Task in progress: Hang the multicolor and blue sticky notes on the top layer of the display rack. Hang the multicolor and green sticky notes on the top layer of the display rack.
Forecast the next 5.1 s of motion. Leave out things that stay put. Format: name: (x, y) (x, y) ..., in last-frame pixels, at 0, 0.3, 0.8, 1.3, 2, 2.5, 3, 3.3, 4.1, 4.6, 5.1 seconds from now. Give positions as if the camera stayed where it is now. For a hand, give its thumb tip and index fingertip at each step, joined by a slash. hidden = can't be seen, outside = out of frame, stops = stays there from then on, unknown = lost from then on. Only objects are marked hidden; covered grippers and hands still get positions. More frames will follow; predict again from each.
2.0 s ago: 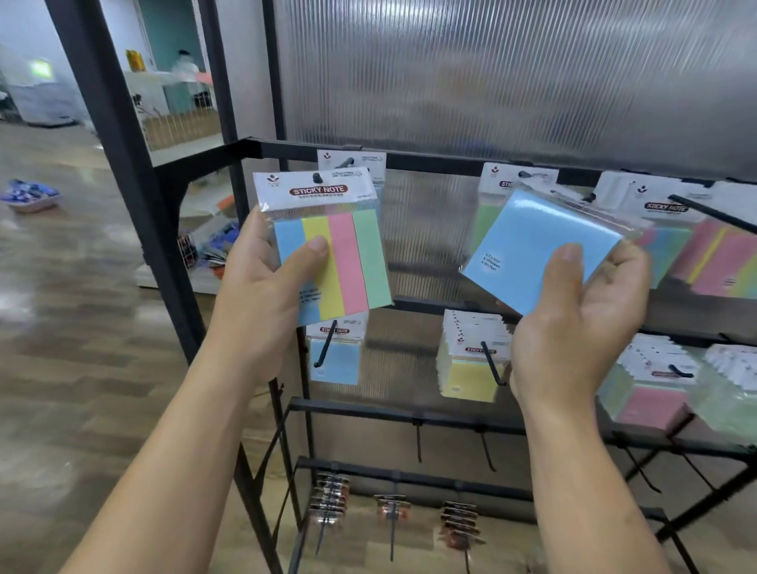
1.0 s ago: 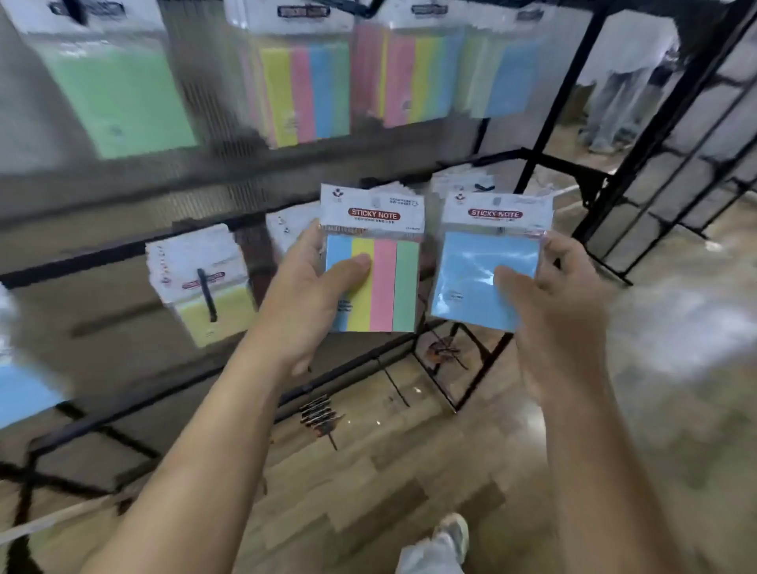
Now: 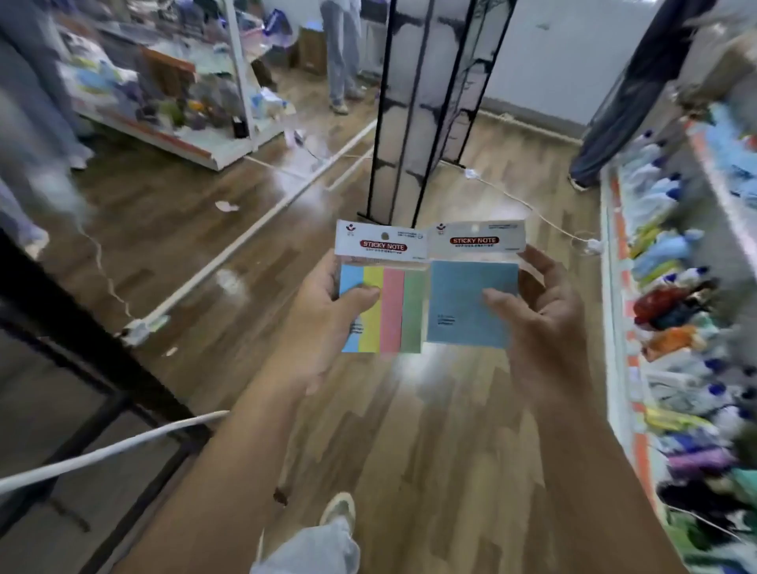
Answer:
multicolor sticky note pack (blue, yellow, pink, green stripes): (381, 290) (460, 185) (519, 98) (531, 51) outside outside outside outside outside outside hidden
blue sticky note pack: (474, 285) (545, 181) (592, 102) (579, 53) outside outside outside outside outside outside hidden
left hand: (378, 287)/(385, 255) (464, 175)/(468, 153) (525, 90)/(531, 72) (538, 42)/(537, 32) outside outside outside outside outside outside (537, 57)/(538, 56)
right hand: (488, 291)/(507, 243) (557, 185)/(578, 158) (597, 107)/(618, 78) (581, 59)/(586, 40) outside outside outside outside outside outside (528, 48)/(519, 45)

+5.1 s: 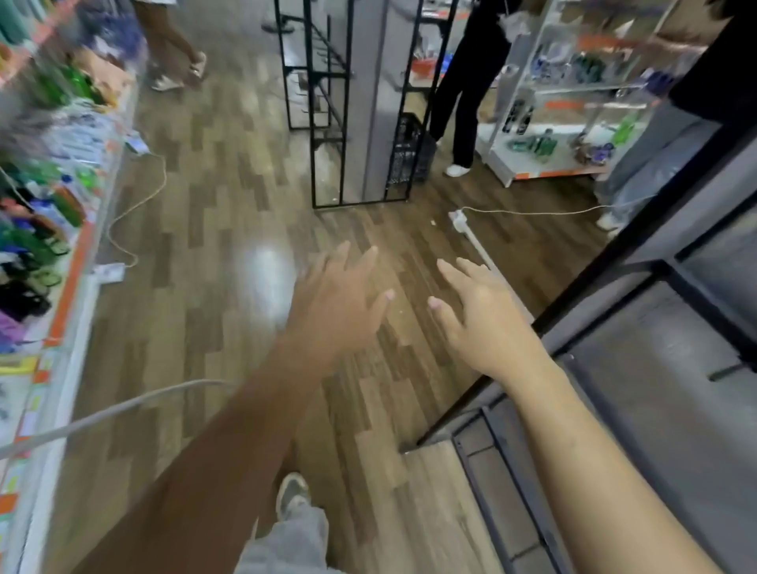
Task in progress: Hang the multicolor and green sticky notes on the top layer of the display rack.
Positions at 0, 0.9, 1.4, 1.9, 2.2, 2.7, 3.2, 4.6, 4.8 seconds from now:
left hand: (388, 286)/(371, 241) (275, 113)/(259, 90) (255, 22)/(235, 8) outside outside outside outside outside outside
right hand: (433, 297)/(442, 258) (304, 110)/(314, 91) (284, 34)/(291, 18) outside outside outside outside outside outside

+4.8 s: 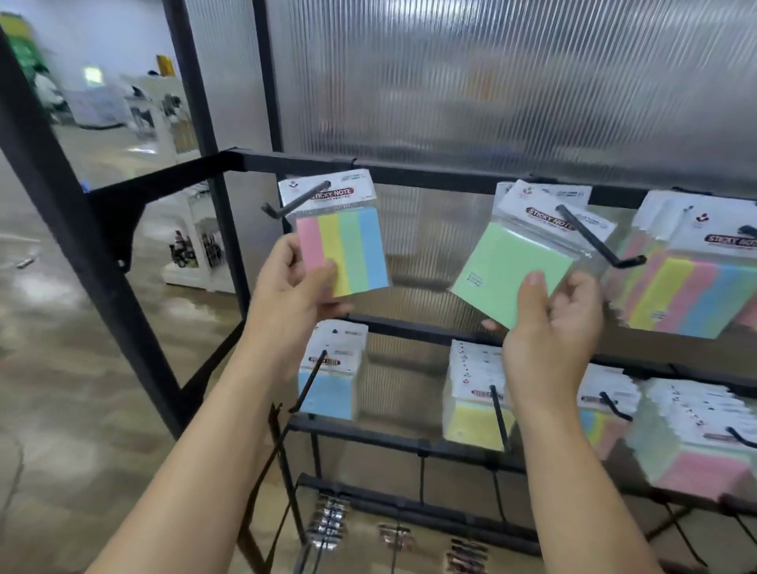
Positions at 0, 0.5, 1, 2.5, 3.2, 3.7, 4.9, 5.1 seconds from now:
multicolor sticky note pack (pink, yellow, green, blue stripes): (337, 234) (278, 282) (422, 332) outside hidden hidden hidden hidden
green sticky note pack: (524, 263) (562, 332) (670, 395) hidden hidden hidden hidden hidden
left hand: (328, 259)/(331, 246) (262, 312)/(261, 275) (402, 362)/(410, 340) outside unknown
right hand: (537, 273)/(543, 268) (595, 329)/(611, 332) (688, 412)/(698, 413) unknown

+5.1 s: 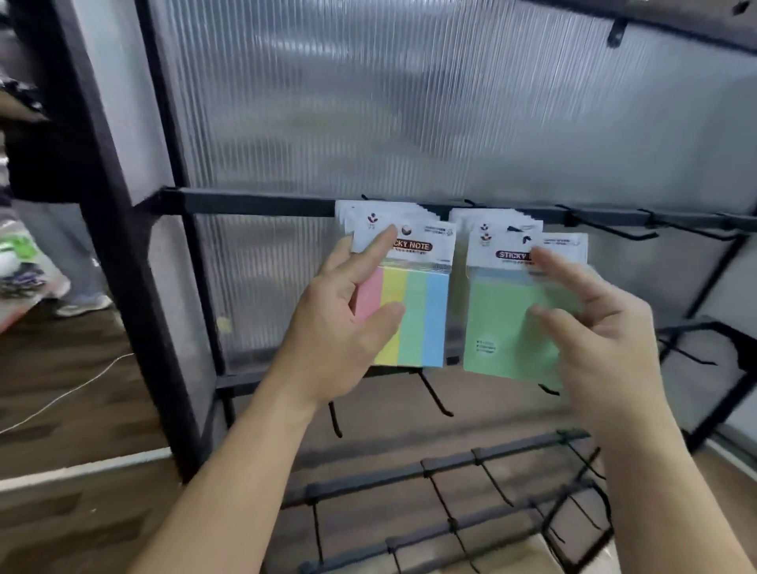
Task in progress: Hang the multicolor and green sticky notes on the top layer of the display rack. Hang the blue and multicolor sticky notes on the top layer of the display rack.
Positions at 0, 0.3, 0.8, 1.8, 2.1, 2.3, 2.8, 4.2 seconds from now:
multicolor sticky note pack (pink, yellow, green, blue stripes): (401, 291) (415, 285) (410, 283) (412, 271) hidden hidden hidden hidden
green sticky note pack: (523, 308) (528, 287) (540, 295) (512, 287) hidden hidden hidden hidden
left hand: (406, 302)/(402, 221) (419, 290)/(411, 210) (411, 292)/(412, 222) (327, 436)/(269, 397) outside outside unknown
right hand: (529, 307)/(525, 252) (541, 285)/(532, 230) (532, 293)/(542, 241) (410, 395)/(386, 370) outside outside unknown

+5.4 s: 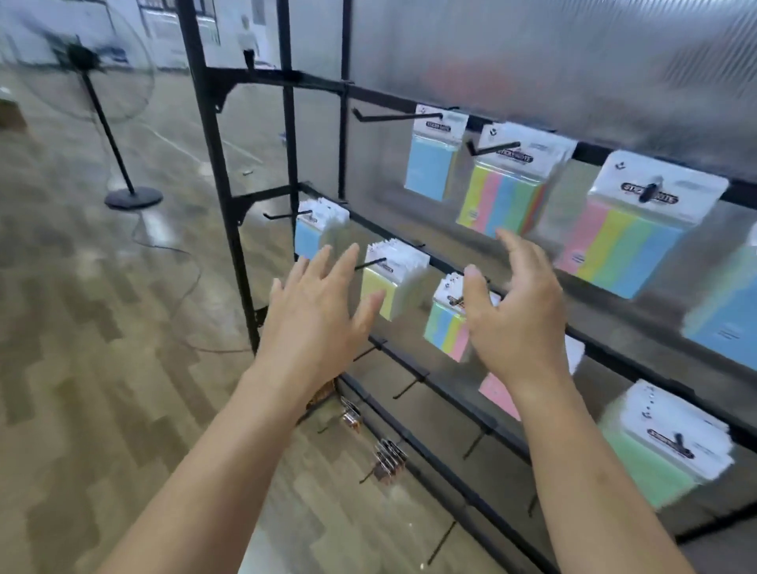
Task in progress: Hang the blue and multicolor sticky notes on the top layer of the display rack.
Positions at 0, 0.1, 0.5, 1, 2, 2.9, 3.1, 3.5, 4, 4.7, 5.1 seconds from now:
blue sticky note pack: (432, 154) (432, 154) (432, 154) (429, 155) (392, 215) hidden hidden hidden hidden hidden hidden
multicolor sticky note pack (yellow, pink, blue, green stripes): (505, 187) (505, 187) (505, 187) (490, 183) (448, 273) hidden hidden hidden hidden hidden hidden
left hand: (379, 284)/(352, 237) (380, 264)/(360, 221) (411, 196)/(403, 171) (424, 162)/(417, 175) (384, 225)/(404, 201) unknown
right hand: (473, 267)/(494, 228) (476, 254)/(503, 222) (476, 205)/(539, 196) (491, 202)/(493, 195) (456, 289)/(469, 275) unknown

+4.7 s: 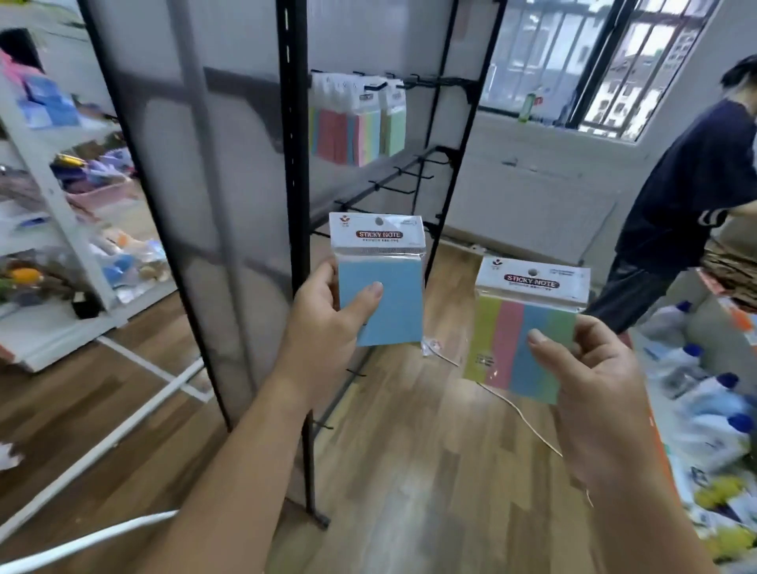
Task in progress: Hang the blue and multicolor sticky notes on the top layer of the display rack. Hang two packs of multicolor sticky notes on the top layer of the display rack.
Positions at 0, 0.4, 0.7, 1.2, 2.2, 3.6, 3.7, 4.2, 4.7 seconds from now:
blue sticky note pack: (380, 281) (440, 192) (451, 148) (431, 115) (405, 116) (406, 119) (406, 119) hidden hidden
multicolor sticky note pack (yellow, pink, blue, green stripes): (525, 330) (526, 214) (504, 166) (464, 112) (441, 106) hidden hidden hidden hidden
left hand: (385, 284)/(375, 263) (444, 193)/(434, 170) (448, 149)/(454, 112) (424, 122)/(426, 80) (402, 127)/(391, 89) (418, 228)/(398, 219) (432, 257)/(413, 254) (527, 490)/(536, 562) unknown
right hand: (529, 333)/(536, 319) (529, 216)/(537, 203) (510, 166)/(523, 139) (461, 117)/(465, 88) (435, 110)/(443, 77) (420, 198)/(408, 197) (425, 224)/(406, 220) (487, 433)/(447, 462) outside

